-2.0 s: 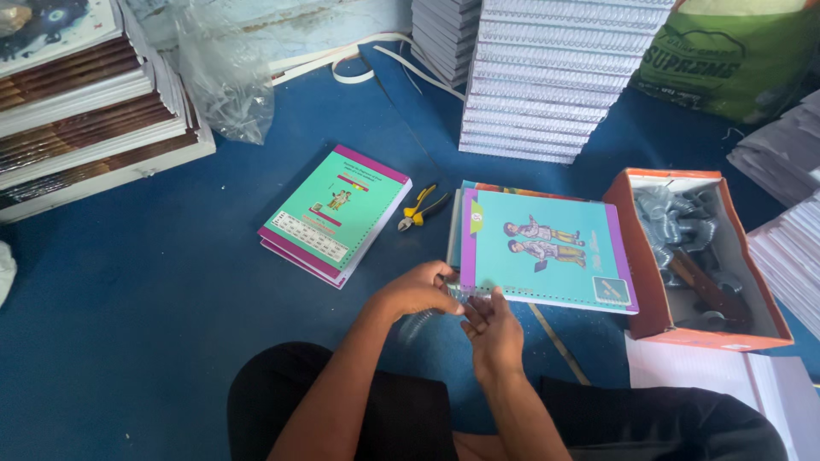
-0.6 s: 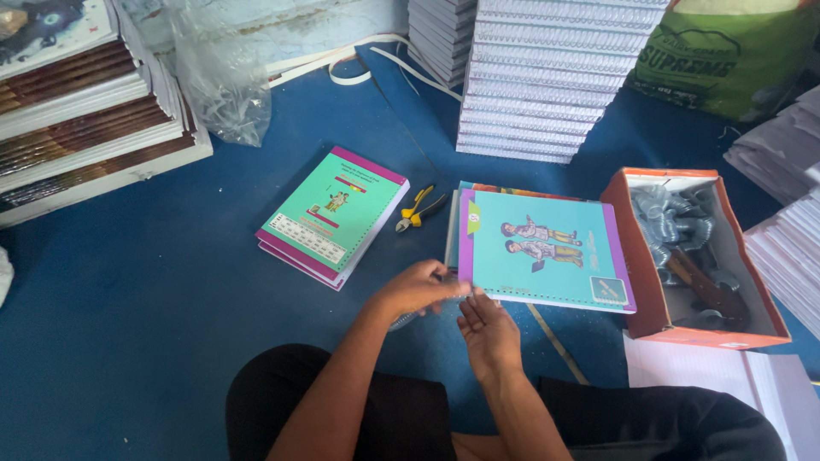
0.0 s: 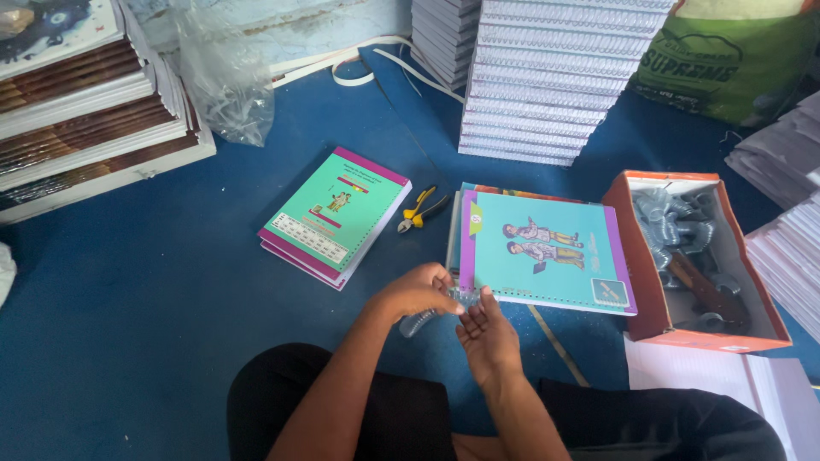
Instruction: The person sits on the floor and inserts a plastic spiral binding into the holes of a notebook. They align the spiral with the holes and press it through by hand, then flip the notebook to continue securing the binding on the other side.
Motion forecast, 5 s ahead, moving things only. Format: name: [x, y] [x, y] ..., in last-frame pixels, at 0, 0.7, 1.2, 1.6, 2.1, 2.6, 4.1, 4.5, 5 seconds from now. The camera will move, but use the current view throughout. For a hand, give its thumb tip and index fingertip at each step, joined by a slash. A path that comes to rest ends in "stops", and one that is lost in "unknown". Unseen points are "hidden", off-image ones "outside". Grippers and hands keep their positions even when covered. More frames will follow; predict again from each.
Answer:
left hand: [462, 306]/[453, 284] [465, 296]/[455, 305] [464, 278]/[453, 302] [462, 290]/[455, 298] [464, 291]/[458, 299] [463, 301]/[455, 291] [462, 288]/[454, 300] [465, 292]/[461, 301] [464, 281]/[456, 297]
right hand: [488, 289]/[475, 300] [503, 290]/[485, 290] [491, 293]/[484, 282] [488, 292]/[479, 287] [488, 289]/[479, 288] [510, 289]/[486, 300] [488, 295]/[483, 287] [491, 293]/[477, 290] [518, 294]/[496, 289]

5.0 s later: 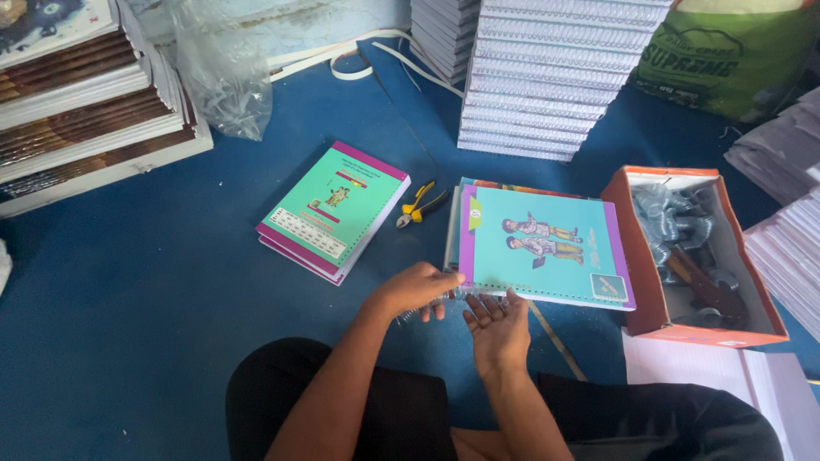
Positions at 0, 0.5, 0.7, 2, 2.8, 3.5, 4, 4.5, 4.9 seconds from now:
left hand: [464, 277]/[455, 294] [457, 303]/[454, 270] [462, 288]/[455, 280] [462, 297]/[449, 269] [463, 285]/[446, 271] [458, 303]/[449, 269] [459, 299]/[446, 271] [461, 279]/[447, 278] [455, 275]/[447, 280]
right hand: [517, 291]/[496, 286] [514, 289]/[496, 285] [515, 287]/[495, 293] [497, 283]/[486, 292] [500, 285]/[488, 289] [523, 290]/[501, 286] [520, 288]/[499, 290] [504, 287]/[498, 284] [495, 288]/[495, 279]

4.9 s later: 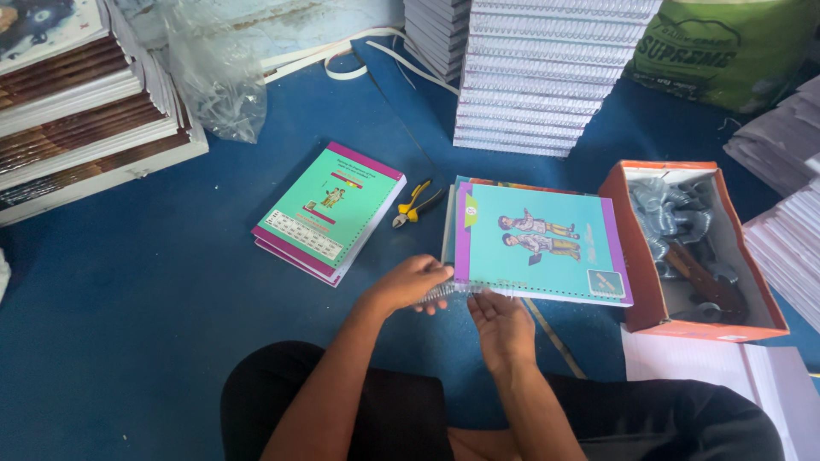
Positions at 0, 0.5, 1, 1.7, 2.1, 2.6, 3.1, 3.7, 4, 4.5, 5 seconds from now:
left hand: [451, 273]/[444, 277] [455, 269]/[444, 279] [450, 272]/[442, 282] [464, 293]/[448, 269] [456, 278]/[443, 280] [446, 261]/[431, 261] [463, 299]/[463, 305] [462, 282]/[461, 281] [465, 271]/[456, 284] [466, 284]/[462, 284] [461, 284]/[461, 282]
right hand: [492, 285]/[492, 275] [487, 288]/[486, 284] [492, 288]/[485, 281] [498, 278]/[489, 290] [513, 286]/[493, 291] [523, 291]/[500, 290] [516, 283]/[493, 292] [526, 290]/[508, 285] [512, 305]/[508, 282] [507, 290]/[502, 286] [514, 284]/[495, 297]

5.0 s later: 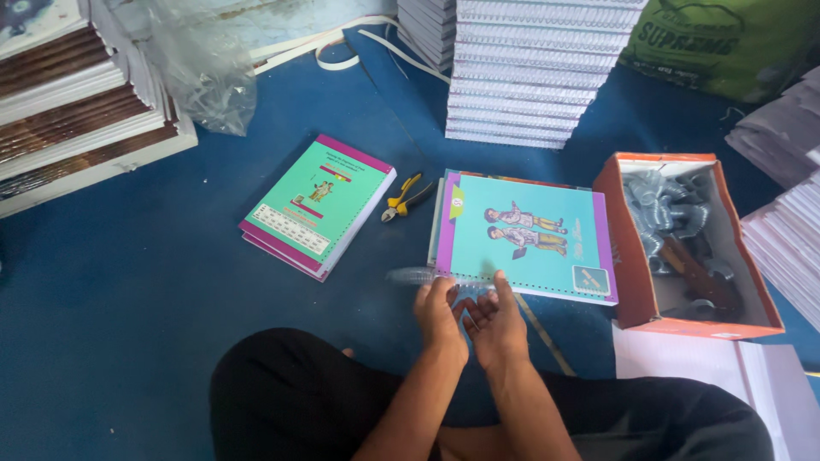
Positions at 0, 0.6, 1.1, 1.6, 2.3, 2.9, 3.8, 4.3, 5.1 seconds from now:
left hand: [448, 277]/[449, 275] [456, 274]/[440, 271] [452, 278]/[440, 271] [444, 270]/[448, 274] [443, 276]/[443, 273] [440, 265]/[449, 271] [453, 269]/[445, 274] [468, 274]/[460, 282] [470, 273]/[473, 280]
right hand: [502, 277]/[485, 290] [491, 278]/[485, 282] [483, 272]/[478, 277] [480, 282]/[484, 277] [508, 277]/[488, 281] [508, 278]/[493, 276] [490, 284]/[494, 272] [495, 285]/[488, 279] [514, 280]/[496, 283]

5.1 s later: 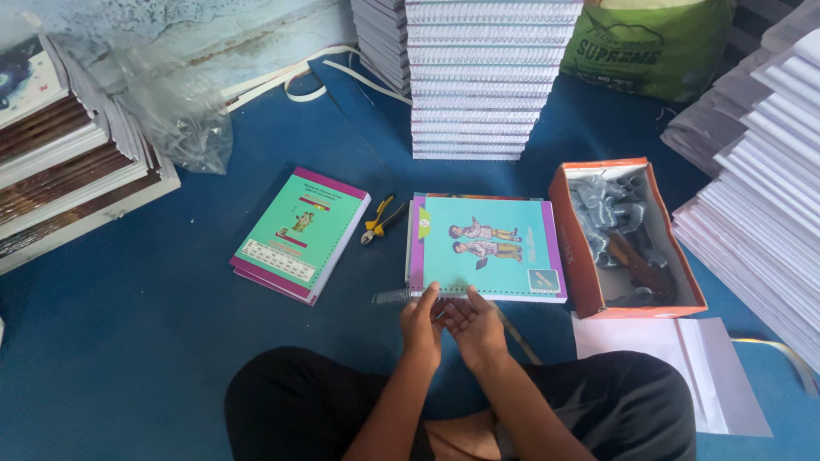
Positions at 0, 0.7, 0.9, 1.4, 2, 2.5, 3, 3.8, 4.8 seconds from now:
right hand: [474, 289]/[460, 292] [476, 293]/[464, 292] [481, 292]/[465, 291] [468, 292]/[462, 290] [454, 293]/[457, 284] [477, 291]/[465, 289] [483, 286]/[468, 298] [485, 287]/[472, 293] [468, 289]/[466, 294]

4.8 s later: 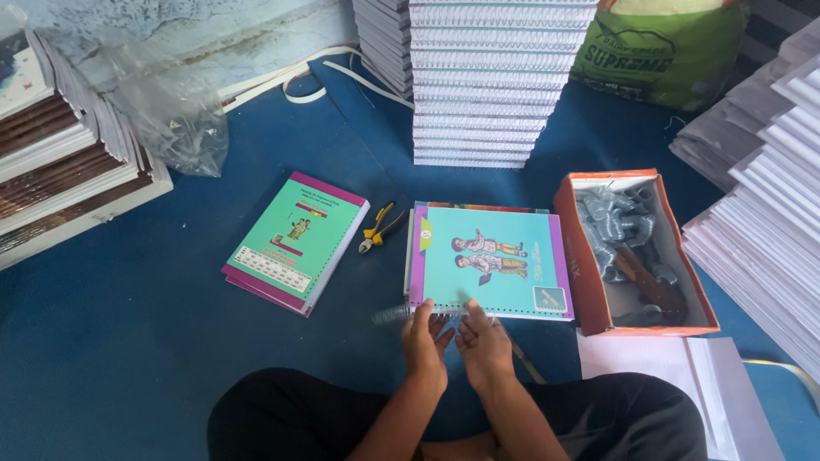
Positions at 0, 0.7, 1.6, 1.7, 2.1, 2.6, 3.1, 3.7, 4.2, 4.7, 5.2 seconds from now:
right hand: [475, 304]/[472, 308] [480, 305]/[473, 309] [484, 317]/[479, 309] [485, 314]/[477, 311] [474, 315]/[473, 307] [470, 313]/[466, 305] [476, 308]/[471, 314] [485, 312]/[472, 318] [500, 307]/[478, 310] [499, 311]/[479, 307] [480, 315]/[475, 305]

